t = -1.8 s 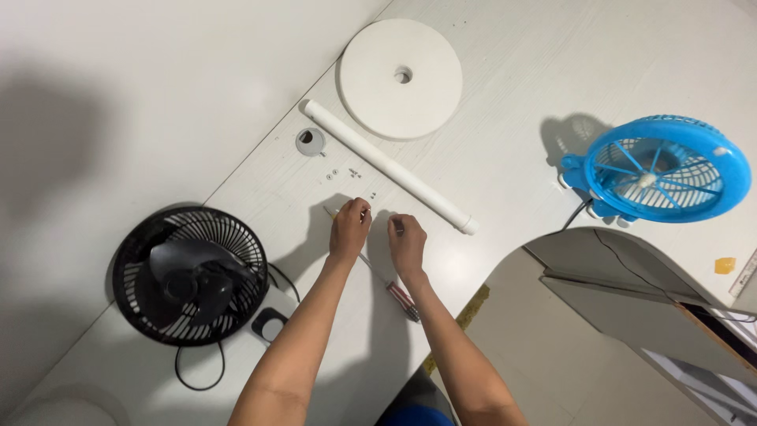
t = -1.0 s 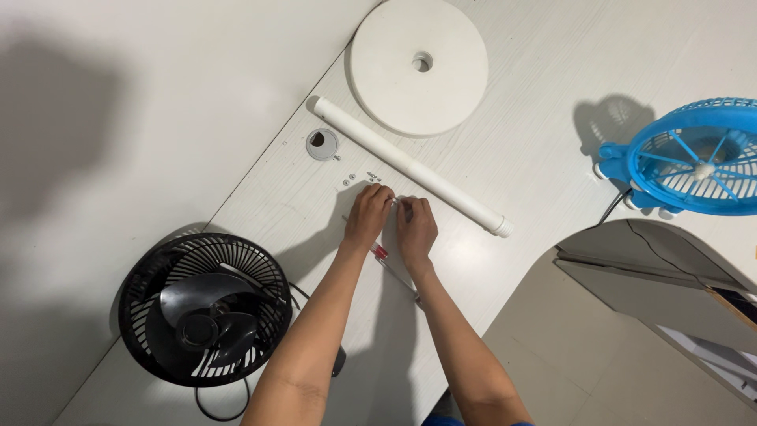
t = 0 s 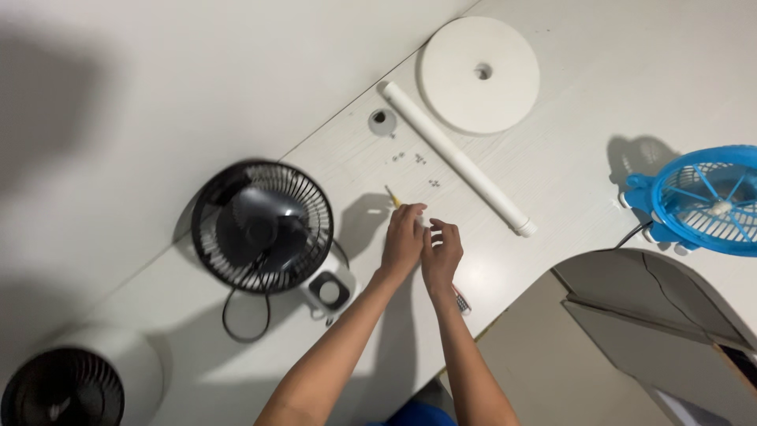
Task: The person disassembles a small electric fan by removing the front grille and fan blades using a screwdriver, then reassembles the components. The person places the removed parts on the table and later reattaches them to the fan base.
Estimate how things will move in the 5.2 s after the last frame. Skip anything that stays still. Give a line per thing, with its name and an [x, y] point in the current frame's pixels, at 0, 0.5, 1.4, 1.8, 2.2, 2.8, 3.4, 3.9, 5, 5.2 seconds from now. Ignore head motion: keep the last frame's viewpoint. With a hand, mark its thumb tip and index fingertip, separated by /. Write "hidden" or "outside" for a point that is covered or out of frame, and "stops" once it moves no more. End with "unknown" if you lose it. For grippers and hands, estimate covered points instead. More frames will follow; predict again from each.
round white fan front housing with black spiral grille: [80, 385] [80, 385] [80, 385] [80, 385] [80, 385] [96, 372] [168, 394] [232, 394] [319, 384] [330, 383]
left hand: [417, 221]/[422, 207] [359, 306]/[360, 293] outside outside [145, 413]/[113, 417] [128, 385]/[82, 391] [196, 408]/[157, 399] [259, 411]/[212, 399] [331, 417]/[300, 407] [328, 411]/[307, 403]
right hand: [426, 229]/[431, 222] [381, 299]/[383, 289] [242, 419]/[237, 410] [212, 412]/[207, 403] [170, 376]/[174, 340] [165, 358]/[180, 318] [239, 381]/[254, 342] [290, 387]/[313, 345] [364, 372]/[382, 330] [375, 369]/[392, 331]

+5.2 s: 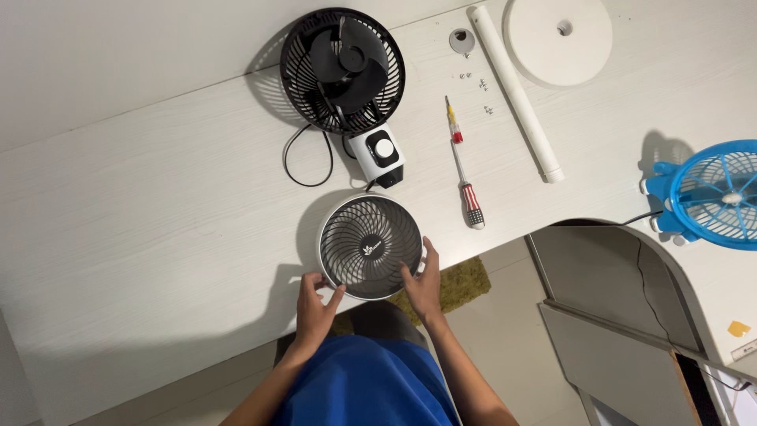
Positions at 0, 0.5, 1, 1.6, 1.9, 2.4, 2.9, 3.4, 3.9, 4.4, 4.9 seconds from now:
round white fan front housing with black spiral grille: [370, 246] [376, 245] [369, 229] [369, 229] [369, 229] [369, 229] [358, 227] stops
large screwdriver with red and white handle: [467, 189] [467, 189] [457, 193] [465, 223] [455, 259] [438, 287] [425, 302] [417, 296] [417, 290] stops
left hand: [345, 287]/[325, 276] [371, 265]/[360, 246] [434, 223]/[436, 205] [442, 218]/[466, 200] [433, 237]/[440, 230] [409, 265]/[410, 261] [373, 283]/[397, 249] stops
right hand: [400, 263]/[424, 237] [458, 227]/[476, 208] [456, 215]/[463, 204] [463, 247]/[469, 237] [467, 279]/[460, 269] [468, 307]/[460, 290] [435, 307]/[439, 300] [420, 294]/[430, 290] [415, 283]/[424, 285] stops

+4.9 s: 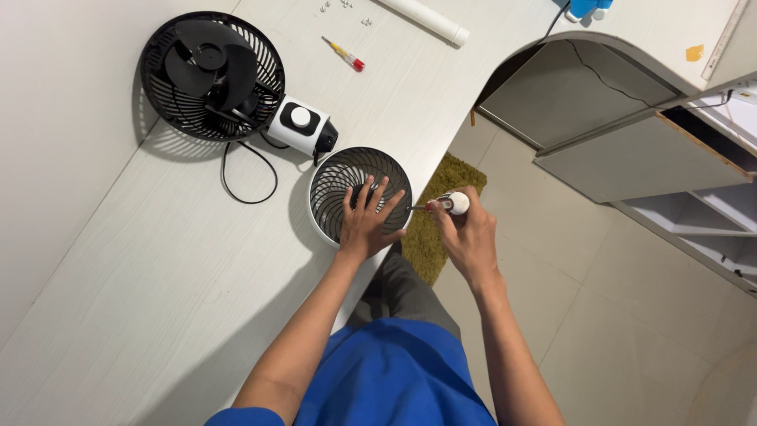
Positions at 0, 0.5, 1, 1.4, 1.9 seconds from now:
right hand: [434, 202]/[444, 202] [432, 205]/[435, 189] [420, 204]/[427, 184] [429, 219]/[434, 188] [432, 204]/[434, 182]

